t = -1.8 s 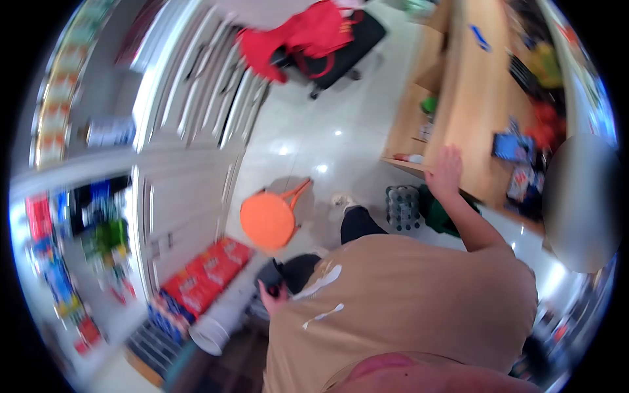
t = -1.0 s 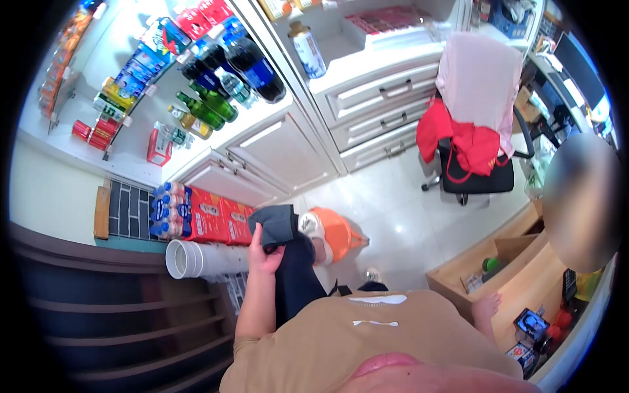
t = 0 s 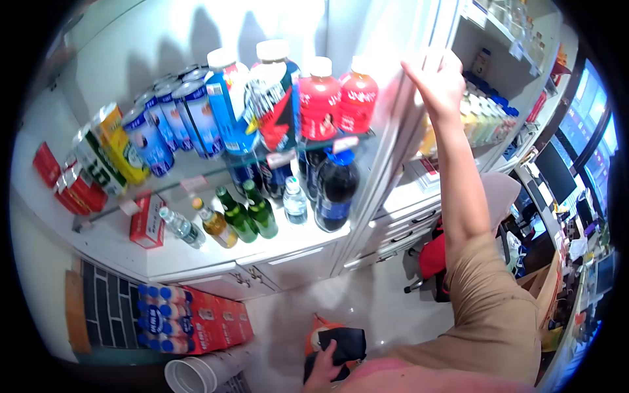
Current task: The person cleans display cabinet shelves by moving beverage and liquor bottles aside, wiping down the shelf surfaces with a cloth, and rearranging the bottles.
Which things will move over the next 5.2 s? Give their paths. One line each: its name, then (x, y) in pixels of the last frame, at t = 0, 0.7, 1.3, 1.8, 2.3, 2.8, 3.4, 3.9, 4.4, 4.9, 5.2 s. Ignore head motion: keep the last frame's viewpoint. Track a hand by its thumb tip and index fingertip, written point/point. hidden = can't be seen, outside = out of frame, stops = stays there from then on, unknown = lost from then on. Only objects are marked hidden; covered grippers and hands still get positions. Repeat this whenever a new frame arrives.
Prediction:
dark gray cleaning cloth: (343, 345) (311, 338) (330, 243) (404, 89) (512, 32) (558, 59) (575, 134) (555, 152) (545, 154) (556, 162) (551, 163)
Pepsi bottle: hidden outside outside outside outside outside outside hidden (142, 133) (165, 131) (165, 128)
left hand: (344, 350)/(339, 338) (303, 329)/(306, 323) (337, 251)/(323, 232) (394, 95)/(371, 75) outside unknown
right hand: (401, 60)/(431, 50) (405, 66)/(442, 49) (404, 67)/(428, 53) (404, 73)/(432, 53) (528, 43)/(478, 39) (566, 53)/(530, 31) (585, 131)/(559, 108) (571, 144)/(541, 122) (562, 137)/(526, 128) (575, 147)/(539, 137) (569, 147)/(535, 135)

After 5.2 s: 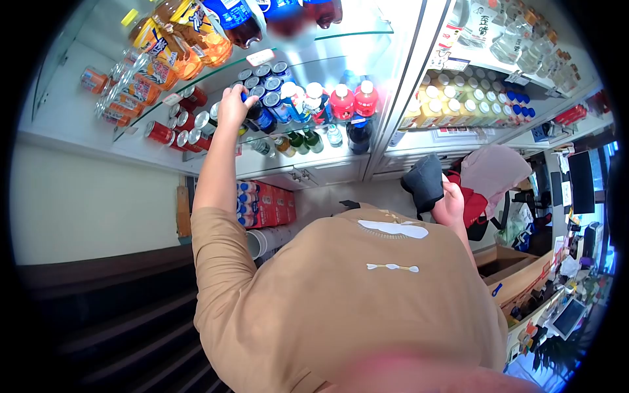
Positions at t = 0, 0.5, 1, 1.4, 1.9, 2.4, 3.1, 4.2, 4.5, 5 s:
dark gray cleaning cloth: (424, 184) (411, 175) (425, 189) (430, 212) (422, 182) (465, 106) outside outside (300, 9) outside
Pepsi bottle: (320, 12) (320, 12) (320, 12) outside outside (246, 182) (257, 242) (268, 232) (268, 225) (270, 232)
Pepsi bottle: (281, 15) (281, 15) (281, 15) outside (247, 27) (224, 215) (262, 275) hidden hidden hidden
right hand: (446, 183)/(428, 167) (424, 171)/(415, 158) (425, 164)/(423, 169) (433, 186)/(427, 189) (431, 149)/(418, 158) (489, 70)/(479, 77) unknown

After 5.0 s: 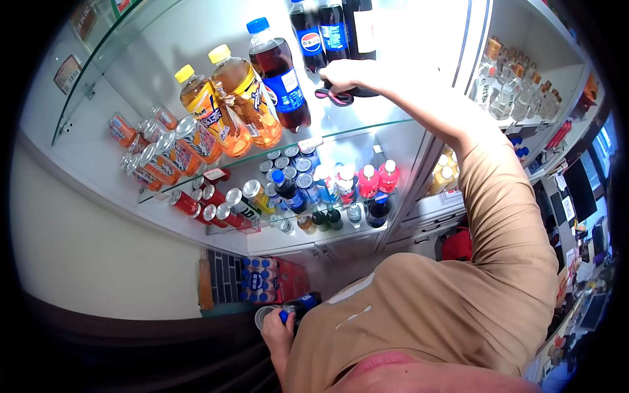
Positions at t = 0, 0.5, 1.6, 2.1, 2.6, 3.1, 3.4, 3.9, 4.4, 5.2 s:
dark gray cleaning cloth: (342, 92) (311, 72) (318, 103) stops
Pepsi bottle: (302, 307) (297, 304) (297, 299) (297, 314) (295, 318) (295, 302) (298, 305) (293, 309) (294, 311) (290, 306)
Pepsi bottle: (280, 79) (280, 79) (280, 79) (273, 52) (269, 45) (272, 40) stops
yellow-capped iced tea bottle: (248, 98) (248, 98) (248, 98) (248, 98) (248, 98) (250, 82) (264, 59) stops
yellow-capped iced tea bottle: (213, 112) (213, 112) (213, 112) (213, 112) (213, 112) (213, 112) (213, 112) (211, 111) (224, 70) (233, 62)
left hand: (293, 315)/(280, 310) (289, 312)/(277, 310) (289, 308)/(277, 305) (290, 324)/(277, 323) (287, 327)/(274, 326) (289, 311)/(276, 308) (290, 314)/(277, 311) (285, 315)/(273, 314) (287, 319)/(274, 319) (282, 314)/(269, 312)
right hand: (332, 96)/(325, 79) (303, 74)/(291, 71) (321, 112)/(299, 82) (274, 83)/(278, 71) (274, 79)/(279, 67) (249, 109)/(252, 89) (263, 80)/(277, 60) (217, 142)/(225, 106) (220, 92)/(237, 77) (299, 111)/(295, 100)

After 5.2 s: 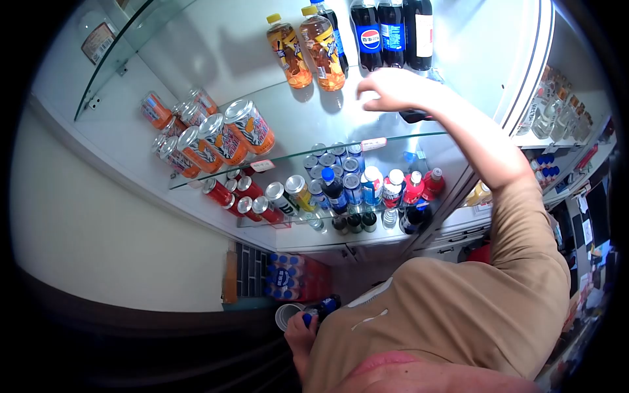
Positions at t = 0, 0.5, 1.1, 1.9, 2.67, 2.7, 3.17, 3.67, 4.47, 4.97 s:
dark gray cleaning cloth: (416, 113) (313, 112) (212, 112) (268, 121) (312, 143) (317, 142) (473, 129) (516, 204) hidden hidden
Pepsi bottle: (323, 309) (324, 309) (333, 326) (318, 313) (325, 308) (325, 307) (310, 262) (334, 66) hidden hidden
Pepsi bottle: hidden hidden hidden hidden hidden hidden (304, 298) (303, 125) hidden hidden
left hand: (316, 317)/(303, 314) (316, 315)/(303, 311) (324, 332)/(312, 333) (311, 323)/(298, 321) (320, 317)/(308, 312) (321, 317)/(308, 312) (304, 275)/(287, 262) outside unknown
right hand: (367, 108)/(361, 97) (308, 116)/(305, 109) (227, 116)/(225, 115) (295, 122)/(284, 127) (306, 151)/(290, 149) (304, 153)/(288, 151) (425, 131)/(415, 118) (487, 193)/(484, 192) unknown

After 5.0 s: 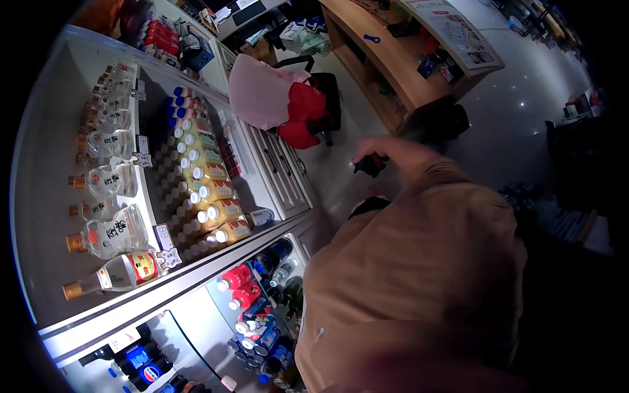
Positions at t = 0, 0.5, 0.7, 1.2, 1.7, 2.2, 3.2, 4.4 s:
dark gray cleaning cloth: hidden (358, 160) (352, 159) (336, 168) (357, 162) (350, 166) hidden (160, 369)
Pepsi bottle: (149, 374) (149, 374) (149, 374) (149, 374) (149, 374) (152, 375) outside outside
Pepsi bottle: (133, 359) (133, 359) (133, 359) (133, 359) (133, 359) (136, 360) (152, 385) outside

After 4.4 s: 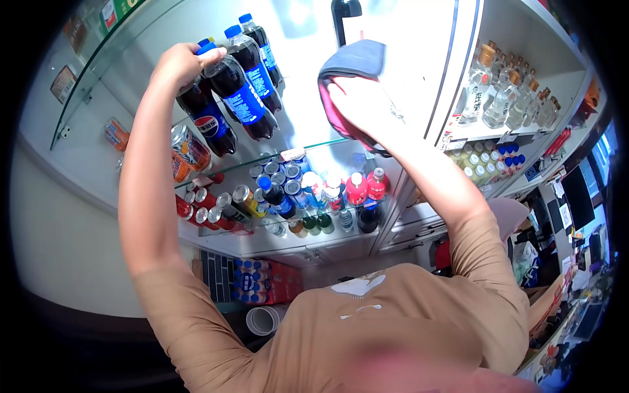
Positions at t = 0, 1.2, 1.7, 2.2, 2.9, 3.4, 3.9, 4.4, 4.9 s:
dark gray cleaning cloth: (351, 84) (329, 89) (307, 98) (349, 120) (359, 111) (364, 110) (358, 109) (327, 85) (351, 80)
Pepsi bottle: (206, 118) (204, 119) (207, 117) (200, 118) (218, 105) (202, 81) stops
Pepsi bottle: (239, 95) (236, 94) (240, 92) (265, 115) stops
dark wine bottle: (348, 22) (348, 22) (348, 22) (348, 22) (348, 22) (350, 26) (343, 33) (304, 36) (307, 54)
left hand: (225, 53)/(201, 55) (223, 52)/(199, 55) (233, 46)/(205, 53) (185, 58)/(185, 55) (194, 45)/(189, 39) outside outside outside outside
right hand: (335, 90)/(336, 83) (314, 90)/(331, 86) (289, 96)/(294, 90) (335, 123)/(328, 110) (342, 116)/(339, 103) (344, 115)/(344, 104) (342, 115)/(336, 105) (316, 85)/(311, 80) (345, 77)/(351, 76)

